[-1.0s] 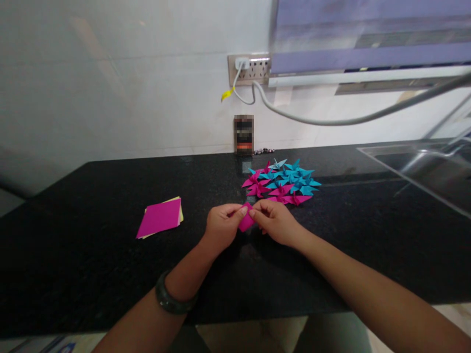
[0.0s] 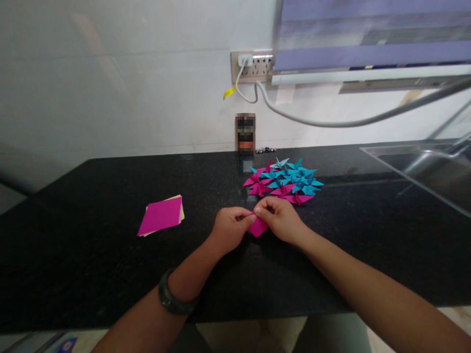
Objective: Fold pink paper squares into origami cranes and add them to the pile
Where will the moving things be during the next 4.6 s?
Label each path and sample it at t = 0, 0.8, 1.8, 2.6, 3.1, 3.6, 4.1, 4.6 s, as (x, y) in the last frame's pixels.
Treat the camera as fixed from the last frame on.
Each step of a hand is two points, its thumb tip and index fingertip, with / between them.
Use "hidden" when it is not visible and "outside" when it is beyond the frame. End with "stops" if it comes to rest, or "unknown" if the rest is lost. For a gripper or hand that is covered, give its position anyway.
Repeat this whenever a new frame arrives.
folded pink origami paper: (258, 226) (249, 213) (252, 215) (250, 220) (242, 223) (241, 222) (241, 223) (246, 221)
left hand: (256, 218)/(258, 222) (248, 206)/(247, 209) (248, 212)/(252, 206) (249, 213)/(249, 217) (246, 211)/(247, 212) (244, 209)/(245, 209) (247, 208)/(245, 211) (250, 211)/(249, 212)
right hand: (256, 210)/(259, 215) (255, 203)/(268, 217) (255, 212)/(254, 203) (257, 210)/(252, 205) (259, 219)/(246, 218) (255, 222)/(243, 217) (256, 225)/(244, 221) (251, 214)/(255, 219)

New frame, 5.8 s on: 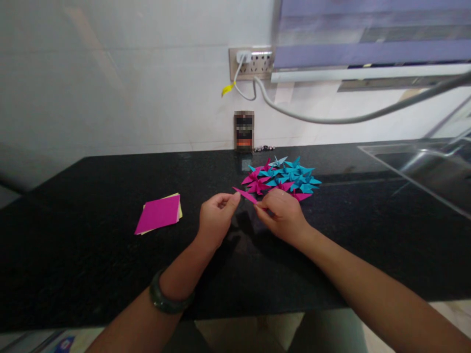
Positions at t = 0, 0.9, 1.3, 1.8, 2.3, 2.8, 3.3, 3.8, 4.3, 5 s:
folded pink origami paper: (247, 196) (250, 212) (243, 214) (241, 215) (240, 213) (238, 216) (244, 220) (245, 216) (250, 217) (254, 209)
left hand: (240, 195)/(238, 200) (248, 208)/(249, 210) (244, 203)/(247, 207) (243, 205)/(243, 209) (242, 203)/(243, 206) (243, 199)/(243, 209) (249, 207)/(247, 209) (246, 205)/(244, 207) (248, 209)/(243, 213) (255, 215)/(250, 221)
right hand: (257, 205)/(261, 215) (255, 202)/(256, 202) (258, 208)/(246, 206) (257, 216)/(244, 215) (253, 218)/(243, 215) (252, 218)/(242, 214) (248, 214)/(251, 214) (251, 212)/(250, 218) (255, 196)/(266, 207) (254, 203)/(263, 213)

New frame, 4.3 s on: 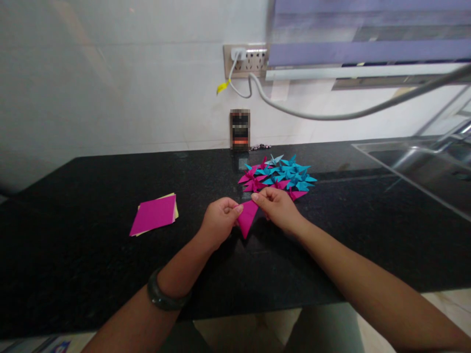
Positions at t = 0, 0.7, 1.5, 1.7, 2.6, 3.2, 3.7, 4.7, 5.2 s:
folded pink origami paper: (247, 216) (251, 207) (246, 204) (246, 206) (246, 206) (250, 204) (255, 213) (253, 201) (251, 202)
left hand: (245, 208)/(240, 212) (252, 214)/(247, 219) (239, 198)/(238, 215) (240, 199)/(238, 216) (239, 199)/(237, 215) (242, 200)/(244, 211) (248, 202)/(252, 219) (249, 206)/(246, 208) (255, 213)/(251, 219)
right hand: (252, 195)/(263, 205) (250, 202)/(260, 212) (256, 195)/(253, 209) (251, 203)/(248, 206) (250, 206)/(248, 206) (254, 210)/(250, 209) (257, 210)/(251, 212) (252, 201)/(254, 196) (245, 206)/(247, 206)

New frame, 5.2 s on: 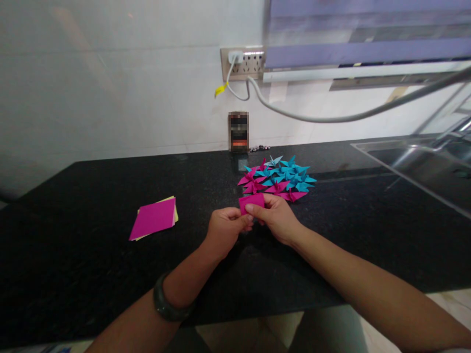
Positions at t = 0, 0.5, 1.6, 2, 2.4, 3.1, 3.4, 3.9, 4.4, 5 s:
folded pink origami paper: (251, 204) (248, 210) (244, 211) (244, 205) (246, 207) (244, 213) (244, 214) (244, 212) (243, 213) (253, 210)
left hand: (255, 215)/(251, 221) (254, 212)/(244, 222) (244, 204)/(244, 205) (243, 202)/(242, 202) (242, 203)/(245, 202) (243, 206)/(246, 209) (241, 203)/(243, 210) (242, 203)/(243, 209) (240, 204)/(240, 207) (250, 210)/(249, 221)
right hand: (245, 208)/(247, 209) (247, 210)/(248, 218) (249, 205)/(257, 216) (250, 204)/(256, 199) (252, 203)/(251, 201) (249, 216)/(240, 214) (250, 216)/(241, 217) (244, 213)/(247, 206) (243, 213)/(251, 215) (254, 202)/(262, 212)

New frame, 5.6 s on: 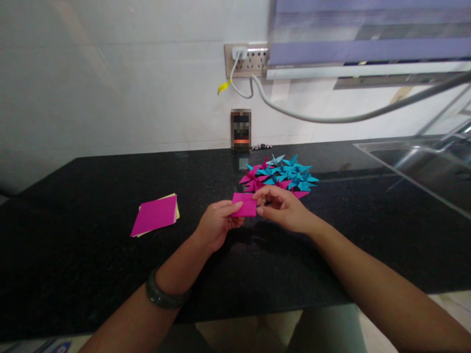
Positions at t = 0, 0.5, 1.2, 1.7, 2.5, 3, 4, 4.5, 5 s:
left hand: (244, 204)/(241, 208) (248, 203)/(248, 211) (253, 208)/(252, 213) (251, 211)/(251, 216) (253, 209)/(250, 222) (240, 199)/(254, 214) (244, 200)/(243, 199) (247, 202)/(244, 199) (249, 208)/(246, 206)
right hand: (259, 211)/(255, 200) (253, 211)/(250, 212) (252, 203)/(255, 206) (247, 208)/(252, 198) (249, 200)/(256, 209) (253, 211)/(251, 214) (254, 201)/(252, 205) (251, 203)/(253, 194) (243, 215)/(250, 219)

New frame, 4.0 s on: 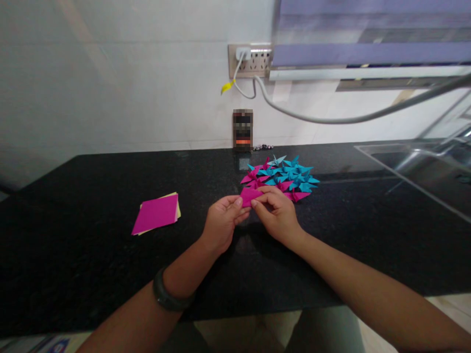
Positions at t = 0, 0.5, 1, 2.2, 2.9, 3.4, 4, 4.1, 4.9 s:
folded pink origami paper: (250, 197) (249, 197) (248, 208) (246, 211) stops
left hand: (246, 200)/(244, 199) (249, 202)/(245, 199) (251, 208)/(247, 206) (247, 202)/(251, 208) (247, 203)/(248, 210) (246, 202)/(247, 207) (243, 200)/(244, 211) stops
right hand: (255, 201)/(253, 206) (253, 203)/(254, 195) (245, 215)/(251, 219) (255, 212)/(247, 212) (245, 209)/(250, 215) (244, 211)/(254, 223) (243, 213)/(254, 224) (242, 213)/(253, 224) (240, 212)/(247, 225)

